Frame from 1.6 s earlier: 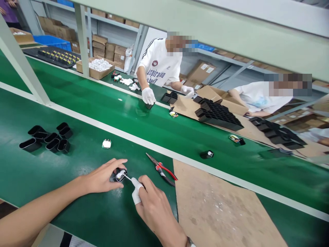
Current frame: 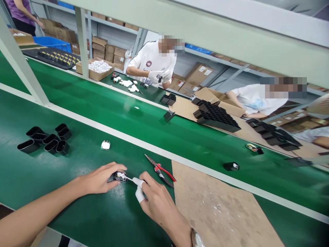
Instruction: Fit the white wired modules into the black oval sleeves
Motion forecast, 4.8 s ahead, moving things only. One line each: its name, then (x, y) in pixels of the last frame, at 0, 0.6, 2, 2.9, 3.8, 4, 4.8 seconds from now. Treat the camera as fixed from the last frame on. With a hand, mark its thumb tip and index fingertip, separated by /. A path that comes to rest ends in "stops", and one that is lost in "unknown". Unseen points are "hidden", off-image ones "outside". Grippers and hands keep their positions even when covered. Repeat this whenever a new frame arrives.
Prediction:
black oval sleeve with white module inside: (118, 177) (119, 178) (132, 123) (182, 148) stops
metal tweezers: (132, 180) (140, 172) (138, 172) (147, 163) (156, 174) stops
black oval sleeve: (62, 147) (62, 147) (62, 147) (59, 150) (113, 168) stops
left hand: (118, 182)/(127, 170) (119, 182)/(122, 170) (114, 120)/(112, 119) (63, 152)/(59, 148) (76, 131)/(75, 124) (68, 133)/(65, 129) (91, 156)/(98, 140)
right hand: (144, 186)/(138, 188) (141, 182)/(138, 173) (151, 181)/(144, 176) (158, 176)/(152, 174) (155, 181)/(146, 175) (154, 181)/(145, 175) (146, 184)/(136, 180)

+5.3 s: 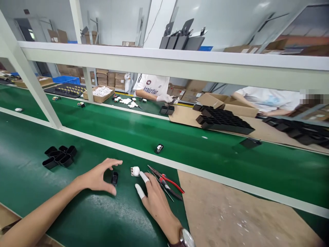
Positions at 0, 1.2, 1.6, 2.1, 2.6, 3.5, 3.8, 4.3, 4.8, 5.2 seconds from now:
metal tweezers: (161, 185) (161, 185) (161, 185) (161, 185) (161, 185) (161, 185) (161, 185) (161, 185) (152, 186) (135, 191)
white wired module: (135, 171) (130, 186) (130, 185) (127, 186) (127, 186) (125, 185) (120, 182) stops
black oval sleeve: (115, 178) (113, 180) (113, 177) (118, 182) (120, 183) (119, 186) (117, 184) (121, 186) stops
left hand: (116, 186)/(122, 162) (120, 193)/(125, 172) (112, 192)/(118, 164) (119, 187)/(124, 167) (119, 187)/(126, 168) (122, 192)/(127, 172) (119, 189)/(125, 170) (119, 189)/(118, 191) (118, 190)/(120, 185) (117, 190)/(121, 179)
right hand: (141, 183)/(140, 171) (132, 192)/(131, 172) (133, 189)/(130, 174) (132, 191)/(130, 176) (132, 192)/(129, 174) (126, 195)/(125, 188) (127, 193)/(124, 181) (131, 189)/(128, 176) (154, 192)/(148, 183) (139, 196)/(133, 196)

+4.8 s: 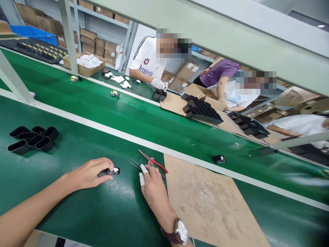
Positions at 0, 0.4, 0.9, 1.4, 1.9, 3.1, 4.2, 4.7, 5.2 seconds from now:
metal tweezers: (140, 168) (125, 175) (123, 173) (134, 168) (134, 161) (145, 163) stops
white wired module: (114, 170) (110, 171) (110, 172) (111, 172) hidden (138, 128) stops
black oval sleeve: (113, 172) (110, 171) (110, 172) (111, 173) (110, 159) (138, 129) stops
white wired module: (32, 94) (32, 94) (32, 94) (32, 94) (32, 94) (95, 120) (108, 158) (112, 161) (116, 164)
black oval sleeve: (51, 134) (51, 134) (51, 134) (51, 134) (51, 134) (51, 134) (94, 147) (96, 159) (102, 162)
left hand: (110, 176)/(112, 171) (109, 176)/(114, 165) (108, 176)/(114, 163) (110, 177)/(114, 172) (108, 154)/(107, 155) (97, 125)/(99, 117) (99, 149)/(95, 153) (104, 165)/(103, 156) (103, 172)/(110, 156)
right hand: (145, 175)/(139, 167) (132, 181)/(127, 181) (130, 179)/(124, 181) (139, 171)/(133, 166) (140, 167)/(135, 160) unknown

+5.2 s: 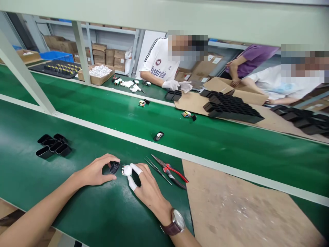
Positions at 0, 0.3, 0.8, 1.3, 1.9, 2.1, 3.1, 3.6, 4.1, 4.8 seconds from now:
white wired module: (127, 170) (131, 172) (131, 176) (130, 176) (130, 177) (130, 176) (127, 176) (128, 178) (127, 176) (126, 176)
black oval sleeve: (114, 167) (115, 164) (119, 167) (121, 172) (121, 173) (121, 173) (120, 176) (120, 178) (119, 173) (118, 174)
left hand: (115, 177)/(120, 161) (110, 168)/(121, 157) (119, 173)/(123, 158) (119, 175)/(128, 160) (120, 178)/(130, 160) (120, 178)/(130, 161) (123, 180)/(130, 165) (124, 182)/(130, 164) (120, 177)/(125, 159) (120, 179)/(126, 161)
right hand: (133, 175)/(129, 164) (137, 178)/(135, 166) (138, 182)/(136, 170) (138, 183)/(132, 171) (138, 184)/(131, 179) (139, 185)/(131, 177) (132, 186)/(130, 185) (137, 187)/(133, 188) (137, 187)/(132, 182) (138, 188)/(131, 185)

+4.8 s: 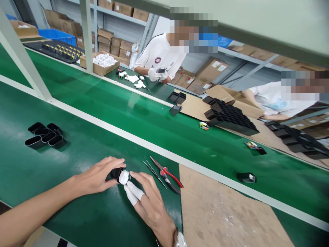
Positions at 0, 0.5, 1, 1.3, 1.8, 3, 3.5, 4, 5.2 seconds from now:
metal tweezers: (155, 174) (155, 174) (155, 174) (155, 174) (150, 166) (129, 173) (132, 173) (131, 174) (129, 174)
white wired module: (124, 177) (124, 177) (123, 177) (122, 177) (120, 172) (121, 174) stops
right hand: (134, 190)/(128, 188) (132, 189)/(128, 187) (134, 189)/(130, 196) (131, 189)/(127, 196) (151, 176)/(148, 168) (137, 178)/(131, 180) (142, 179)/(135, 179) (139, 179)/(133, 180) (138, 180)/(133, 183)

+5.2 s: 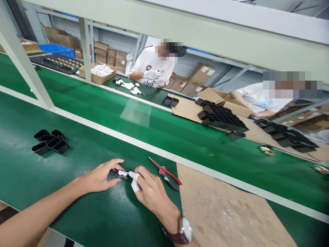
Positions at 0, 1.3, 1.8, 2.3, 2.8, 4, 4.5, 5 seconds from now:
metal tweezers: (131, 174) (153, 177) (153, 177) (153, 177) (153, 177) (153, 177) (153, 177) hidden
white wired module: (122, 174) (124, 175) (129, 174) (135, 155) (142, 134) (174, 136) stops
black oval sleeve: (121, 175) (118, 177) (122, 177) (135, 162) (143, 136) (174, 138) stops
black oval sleeve: (60, 147) (60, 147) (60, 147) (60, 147) (60, 147) (106, 157) (120, 161) (122, 169)
left hand: (118, 179)/(125, 161) (119, 180)/(121, 170) (120, 180)/(125, 175) (114, 152)/(112, 152) (125, 134)/(121, 127) (108, 161)/(105, 162) (124, 169)/(121, 168) (125, 173)/(127, 154)
right hand: (139, 178)/(134, 181) (128, 182)/(123, 173) (131, 183)/(125, 173) (128, 185)/(125, 178) (131, 187)/(125, 183) unknown

